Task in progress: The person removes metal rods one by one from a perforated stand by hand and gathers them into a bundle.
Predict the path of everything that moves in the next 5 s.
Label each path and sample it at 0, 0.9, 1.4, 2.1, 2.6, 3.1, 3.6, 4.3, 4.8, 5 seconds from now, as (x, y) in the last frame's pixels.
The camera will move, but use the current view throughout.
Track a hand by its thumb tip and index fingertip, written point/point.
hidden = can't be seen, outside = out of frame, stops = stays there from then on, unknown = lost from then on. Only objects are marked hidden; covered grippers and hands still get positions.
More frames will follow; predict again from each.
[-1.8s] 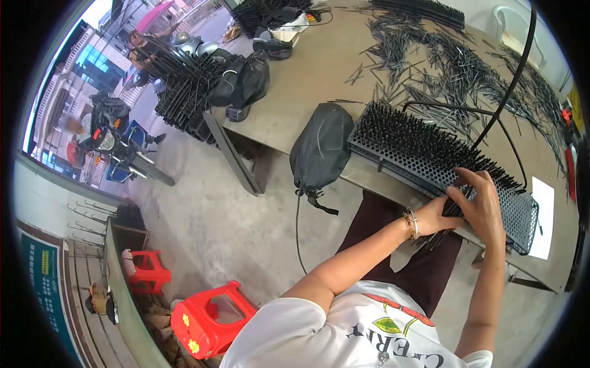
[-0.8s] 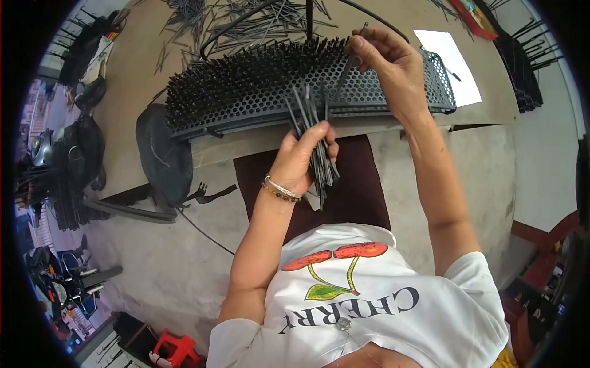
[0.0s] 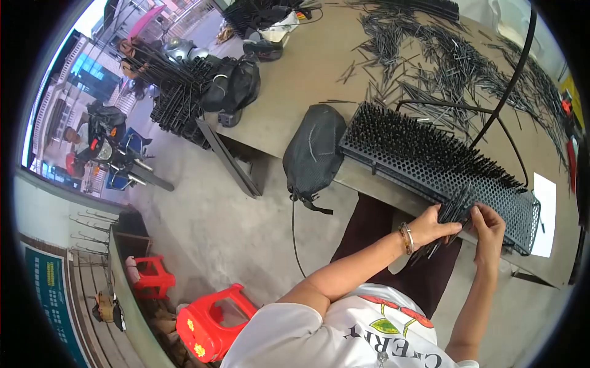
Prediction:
bundle of thin metal rods: (447, 219) (465, 230) (454, 226) (449, 226) (450, 227) (447, 226) (445, 228) (443, 225) (453, 225) (452, 228)
left hand: (461, 226)/(459, 221) (479, 224)/(481, 226) (467, 221)/(467, 222) (461, 220)/(462, 220) (462, 223)/(462, 220) (458, 223)/(458, 221) (459, 224)/(460, 222) (458, 227)/(458, 221) (464, 235)/(463, 226) (465, 237)/(464, 229)
right hand: (474, 208)/(472, 205) (528, 192)/(529, 184) (513, 168)/(515, 161) (498, 176)/(503, 167) (497, 184)/(500, 177) (504, 182)/(501, 176) (491, 166)/(495, 158) (481, 174)/(484, 164) (477, 188)/(469, 190) (475, 200)/(470, 201)

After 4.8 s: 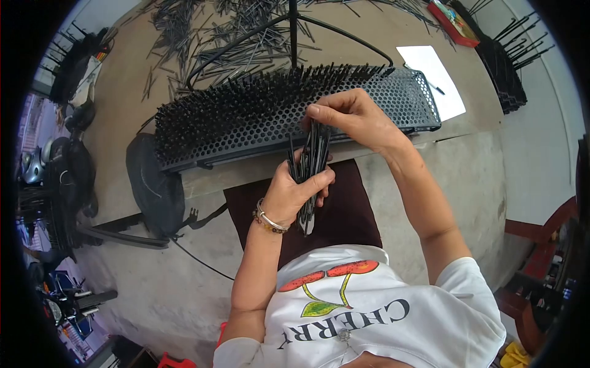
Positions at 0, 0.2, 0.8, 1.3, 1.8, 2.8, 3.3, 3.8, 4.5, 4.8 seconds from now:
bundle of thin metal rods: (311, 171) (314, 174) (317, 172) (316, 172) (313, 170) (312, 173) (305, 174) (302, 176) (296, 174) (295, 175)
left hand: (332, 173)/(328, 161) (336, 174)/(332, 162) (328, 156)/(334, 155) (327, 158)/(332, 151) (326, 158)/(330, 150) (324, 157)/(330, 151) (317, 160)/(323, 151) (314, 162)/(319, 150) (312, 166)/(313, 153) (306, 157)/(310, 150)
right hand: (310, 113)/(307, 119) (320, 126)/(317, 129) (340, 66)/(342, 60) (328, 78)/(328, 69) (328, 83)/(330, 74) (336, 69)/(336, 65) (324, 81)/(326, 74) (325, 83)/(329, 77) (304, 123)/(304, 113) (310, 78)/(310, 69)

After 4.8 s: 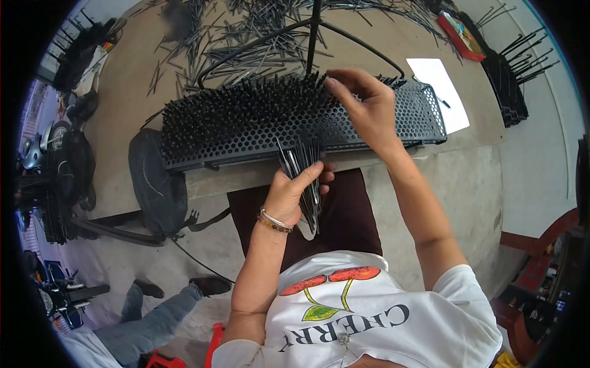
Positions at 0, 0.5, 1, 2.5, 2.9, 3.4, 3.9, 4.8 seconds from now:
left hand: (319, 165)/(322, 158) (315, 168)/(320, 160) (317, 162)/(322, 154) (317, 165)/(322, 161) (314, 171)/(321, 164) (313, 174)/(316, 157) (315, 177)/(315, 157) (316, 170)/(319, 160)
right hand: (329, 86)/(329, 77) (319, 100)/(323, 91) (328, 125)/(333, 132) (316, 126)/(317, 121) (328, 90)/(326, 84) (307, 94)/(308, 82) (298, 107)/(294, 91) (307, 138)/(308, 137)

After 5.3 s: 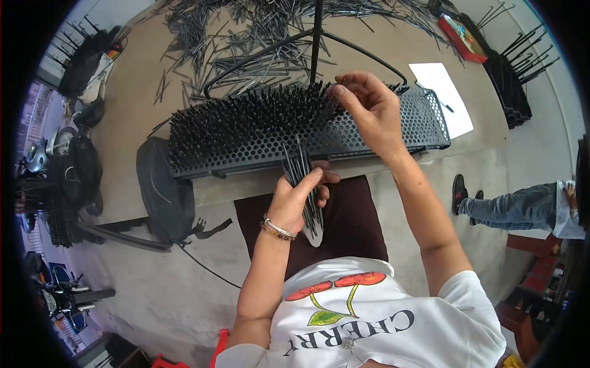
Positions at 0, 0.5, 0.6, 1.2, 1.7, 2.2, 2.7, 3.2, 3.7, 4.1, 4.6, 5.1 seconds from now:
bundle of thin metal rods: (305, 187) (304, 190) (303, 190) (310, 191) (316, 188) (307, 191) (290, 181) (278, 181) (276, 185) (159, 175) (124, 84) (130, 133)
thin dark metal rod: hidden hidden hidden hidden hidden hidden hidden hidden (300, 146) (305, 137) (316, 128) (297, 142)
left hand: (318, 169)/(324, 166) (313, 172)/(320, 167) (312, 172)/(320, 166) (322, 175)/(329, 168) (330, 171)/(337, 166) (314, 172)/(324, 169) (304, 181)/(309, 179) (288, 177)/(298, 175) (290, 179)/(294, 184) (165, 158)/(173, 155) (127, 67)/(127, 72) (139, 120)/(135, 117)
right hand: (339, 88)/(338, 79) (329, 98)/(332, 86) (325, 103)/(328, 91) (319, 142)/(320, 133) (356, 93)/(354, 86) (338, 109)/(339, 101) (301, 143)/(299, 139) (290, 142)/(291, 147) (314, 109)/(305, 108) (324, 102)/(315, 96) (342, 97)/(333, 92) (318, 112)/(313, 109)

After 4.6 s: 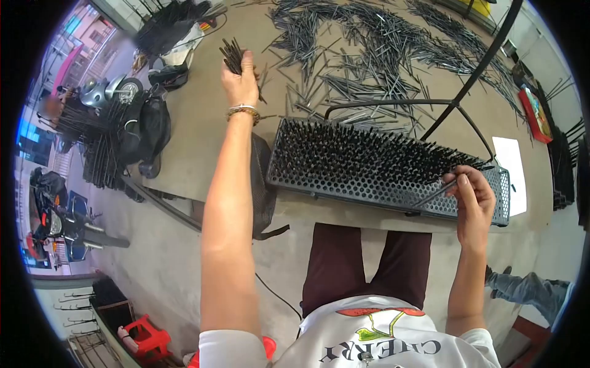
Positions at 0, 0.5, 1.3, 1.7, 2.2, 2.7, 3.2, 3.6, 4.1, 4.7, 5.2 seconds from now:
bundle of thin metal rods: (239, 66) (220, 115) (344, 238) (369, 259) (367, 260) (369, 255) (374, 252) (372, 247) (379, 228) (373, 233) (369, 239)
thin dark metal rod: (434, 194) (415, 200) (399, 179) hidden hidden hidden hidden hidden hidden hidden hidden
left hand: (249, 50)/(245, 55) (234, 107)/(229, 101) (357, 221)/(365, 222) (379, 248)/(383, 243) (381, 256)/(389, 248) (382, 251)/(387, 243) (387, 246)/(393, 238) (385, 242)/(390, 233) (393, 222)/(396, 220) (389, 232)/(392, 226) (384, 233)/(387, 230)
right hand: (463, 177)/(456, 167) (442, 183)/(437, 177) (415, 170)/(414, 159) (391, 172)/(393, 160) (382, 178)/(382, 168) (394, 187)/(395, 176) (390, 221)/(387, 219) (392, 220)/(387, 216) (420, 214)/(416, 208) (404, 217)/(402, 212) (404, 172)/(408, 159)

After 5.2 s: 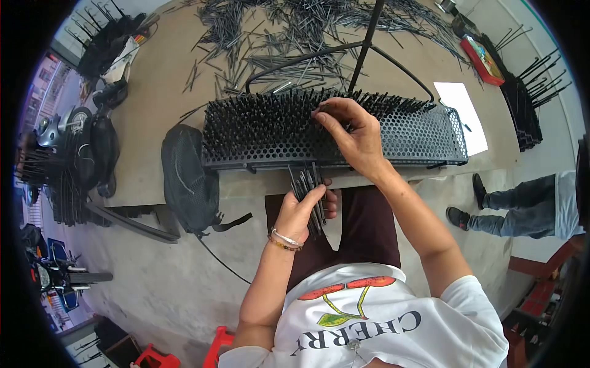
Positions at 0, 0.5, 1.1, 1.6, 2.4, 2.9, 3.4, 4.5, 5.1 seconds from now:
bundle of thin metal rods: (310, 197) (309, 204) (314, 196) (318, 195) (326, 189) (326, 193) (329, 191) (339, 186) (333, 192)
left hand: (322, 187)/(328, 185) (321, 193)/(326, 190) (329, 187)/(336, 182) (328, 189)/(334, 182) (339, 183)/(346, 177) (338, 187)/(344, 177) (340, 182)/(347, 175) (352, 175)/(359, 174) (347, 183)/(349, 174)
right hand: (322, 118)/(324, 105) (312, 136)/(306, 122) (339, 126)/(337, 112) (321, 135)/(322, 124) (357, 109)/(361, 101) (349, 121)/(352, 106) (346, 125)/(346, 114) (381, 111)/(389, 92) (361, 120)/(368, 102)

